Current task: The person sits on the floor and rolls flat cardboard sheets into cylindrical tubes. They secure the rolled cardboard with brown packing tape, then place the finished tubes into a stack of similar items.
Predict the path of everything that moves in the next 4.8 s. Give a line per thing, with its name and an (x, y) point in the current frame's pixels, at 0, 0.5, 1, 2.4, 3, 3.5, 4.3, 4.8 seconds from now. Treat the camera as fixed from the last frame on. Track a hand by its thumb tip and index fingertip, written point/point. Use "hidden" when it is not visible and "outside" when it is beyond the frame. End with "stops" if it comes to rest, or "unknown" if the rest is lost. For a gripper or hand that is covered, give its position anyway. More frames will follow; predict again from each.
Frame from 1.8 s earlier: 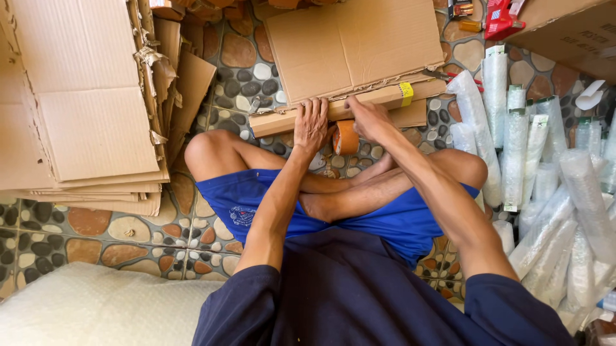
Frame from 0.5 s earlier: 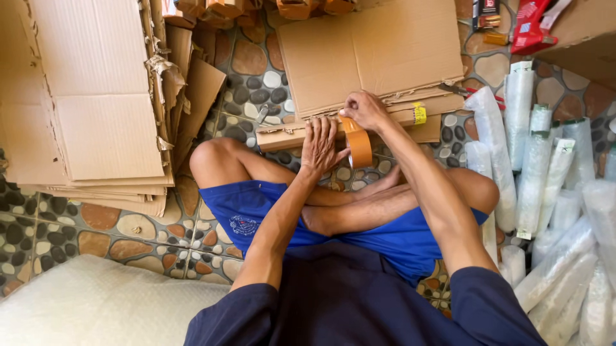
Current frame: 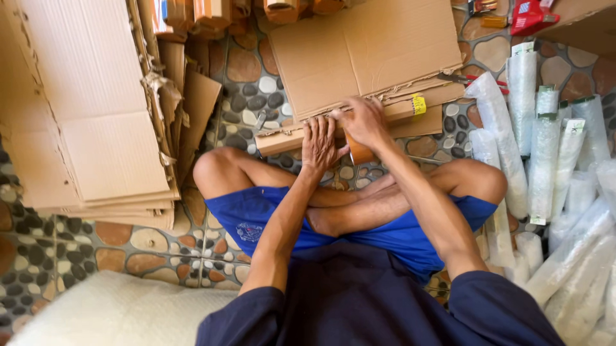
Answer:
cardboard tube with yellow label: (342, 125) (338, 110) (371, 142) (320, 116) (401, 101) (265, 99) (405, 116) (348, 116)
brown packing tape roll: (360, 147) (362, 147) (388, 153) (417, 126) (456, 146) (370, 152) (482, 174) (395, 142)
left hand: (351, 144)/(330, 118) (325, 124)/(320, 108) (348, 145)/(361, 175) (379, 141)/(381, 108) (423, 100)/(404, 40) (168, 64)/(204, 47) (435, 141)/(433, 82) (336, 73)/(333, 17)
right hand: (337, 115)/(345, 110) (353, 153)/(353, 147) (366, 154)/(368, 154) (385, 124)/(405, 125) (451, 129)/(441, 127) (351, 146)/(371, 152) (478, 149)/(489, 164) (378, 108)/(380, 120)

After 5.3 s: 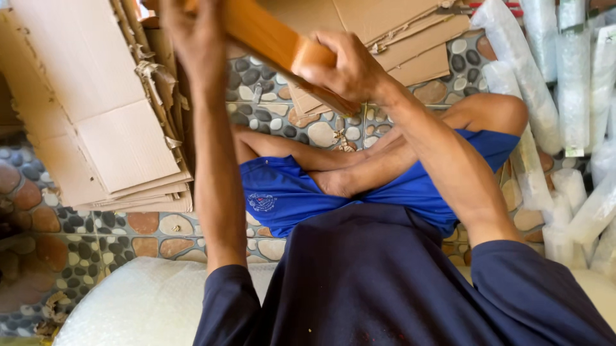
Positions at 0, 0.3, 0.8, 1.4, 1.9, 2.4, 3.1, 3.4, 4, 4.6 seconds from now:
cardboard tube with yellow label: (274, 56) (256, 81) (280, 98) (285, 116) (259, 125) (242, 133) (274, 40) outside outside outside
brown packing tape roll: (316, 63) (368, 102) (393, 93) (417, 94) (417, 94) (417, 94) (417, 94) (417, 94) (407, 94) (470, 54)
red utility knife: (486, 9) (486, 9) (486, 9) (486, 9) (441, 69) (396, 130) (455, 21) stops
cardboard sheet with blue lettering: (356, 19) (356, 19) (356, 19) (356, 19) (356, 19) (356, 19) (356, 19) (356, 19) (356, 19) (335, 6)
left hand: outside (162, 40)/(160, 39) (359, 101)/(366, 76) (354, 131)/(373, 106) (351, 116)/(369, 99) (327, 114)/(350, 89) unknown
right hand: (301, 71)/(311, 67) (345, 106)/(369, 110) (367, 99)/(385, 95) (393, 84)/(390, 85) outside (373, 117)/(380, 121) (317, 167)/(328, 116) (318, 115)/(333, 79) (400, 96)/(415, 68) (377, 87)/(394, 58)

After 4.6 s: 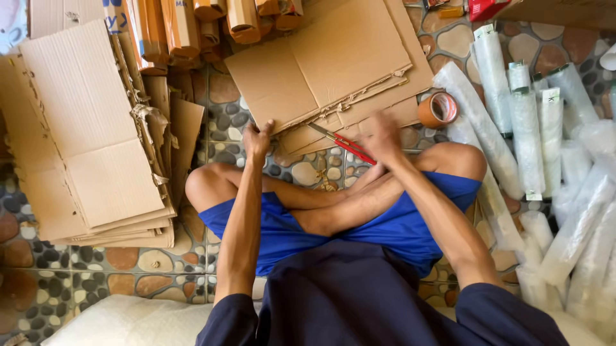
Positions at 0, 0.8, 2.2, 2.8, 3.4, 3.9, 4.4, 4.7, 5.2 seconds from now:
cardboard sheet with blue lettering: (318, 65) (311, 110) (315, 111) (312, 117) (306, 123) (312, 126) (305, 111) (306, 115) (311, 117)
bubble-wrapped long item: (489, 197) (489, 197) (489, 197) (489, 197) (508, 216) (322, 112) (302, 126) (304, 114) hidden
left hand: (273, 118)/(263, 126) (226, 145)/(215, 127) (276, 132)/(278, 123) (263, 154)/(260, 143) (261, 157)/(254, 140) (313, 154)/(303, 138) (307, 142)/(295, 129) (305, 127)/(292, 116) (308, 141)/(295, 113)
right hand: (356, 135)/(370, 111) (346, 125)/(334, 113) (356, 136)/(359, 128) (348, 146)/(350, 133) (482, 184)/(504, 175) (326, 117)/(326, 101) (306, 140)/(308, 128) (316, 145)/(318, 117) (314, 132)/(323, 110)

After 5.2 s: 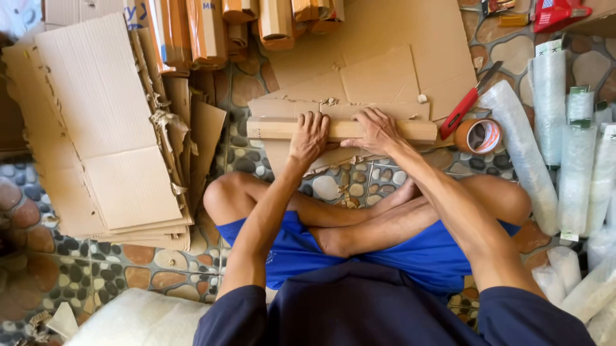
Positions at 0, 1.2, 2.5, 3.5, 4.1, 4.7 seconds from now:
brown packing tape roll: (477, 136) (477, 136) (477, 136) (379, 149) (344, 163) (344, 165)
cardboard sheet with blue lettering: (342, 127) (341, 119) (322, 92) (335, 130) stops
left hand: (334, 146)/(324, 118) (336, 140)/(322, 104) (352, 110)/(335, 106) (342, 154)/(323, 121) (323, 133)/(324, 116) (323, 133)/(325, 116)
right hand: (343, 142)/(355, 118) (341, 135)/(354, 105) (318, 181)/(344, 160) (386, 148)/(390, 135) (348, 161)/(339, 146) (359, 157)/(347, 145)

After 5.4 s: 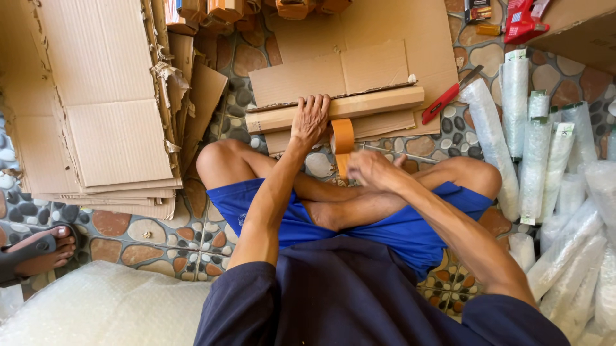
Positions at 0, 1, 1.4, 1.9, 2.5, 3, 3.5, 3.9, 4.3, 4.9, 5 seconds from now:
brown packing tape roll: (342, 136) (346, 143) (341, 127) (387, 147) (335, 145) (425, 139) (427, 135) (536, 152) (379, 108) (368, 133) (371, 130)
cardboard sheet with blue lettering: (335, 110) (336, 116) (335, 106) (375, 119) (324, 103) (315, 121) (315, 118) (426, 96) (289, 67) (256, 80) (254, 75)
left hand: (323, 113)/(325, 97) (331, 131)/(329, 100) (329, 132)/(330, 94) (372, 137)/(370, 101) (336, 121)/(336, 98) (322, 120)/(310, 111) (363, 153)/(379, 112) (435, 113)/(430, 61) (237, 14)/(256, 11) (277, 100)/(270, 74) (337, 132)/(338, 109)
right hand: (351, 171)/(354, 171) (329, 116)/(330, 99) (337, 122)/(343, 128) (377, 134)/(382, 144) (325, 133)/(325, 134) (386, 139)/(399, 138) (394, 131)/(413, 137) (498, 125)/(507, 143) (350, 99)/(358, 96) (344, 128)/(364, 134) (349, 126)/(365, 134)

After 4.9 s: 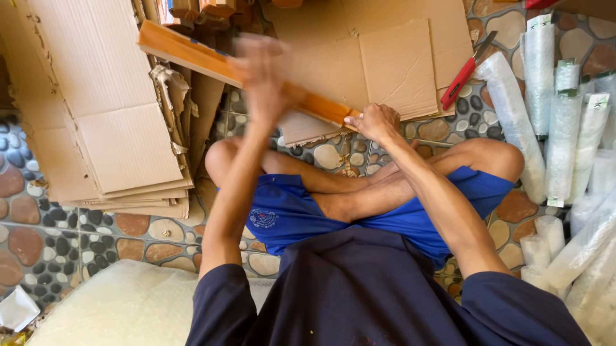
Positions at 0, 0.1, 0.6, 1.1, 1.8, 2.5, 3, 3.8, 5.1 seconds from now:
brown packing tape roll: (366, 123) (369, 120) (609, 192) (367, 93) (404, 117) (433, 134) stops
red utility knife: (464, 75) (464, 75) (464, 75) (464, 75) (464, 75) (464, 75) (445, 108) (364, 109) (364, 109)
cardboard sheet with blue lettering: (250, 77) (250, 72) (409, 43) (323, 81) (289, 97) (275, 134) (259, 106) (315, 66) hidden
plain flat cardboard sheet: (351, 77) (351, 77) (351, 77) (351, 77) (351, 77) (351, 77) (351, 77) (351, 77) (306, 83)
left hand: (274, 95)/(264, 69) (340, 122)/(339, 98) (436, 68)/outside (267, 7)/outside (328, 127)/(332, 90) (353, 148)/(380, 129) (345, 134)/(372, 126) outside (245, 90)/(238, 89)
right hand: (344, 119)/(367, 123) (349, 115)/(367, 122) (467, 75)/(461, 93) (342, 62)/(341, 53) (370, 121)/(391, 122) (401, 108)/(402, 104) (456, 124)/(450, 106) (324, 177)/(345, 127) (382, 100)/(389, 91)

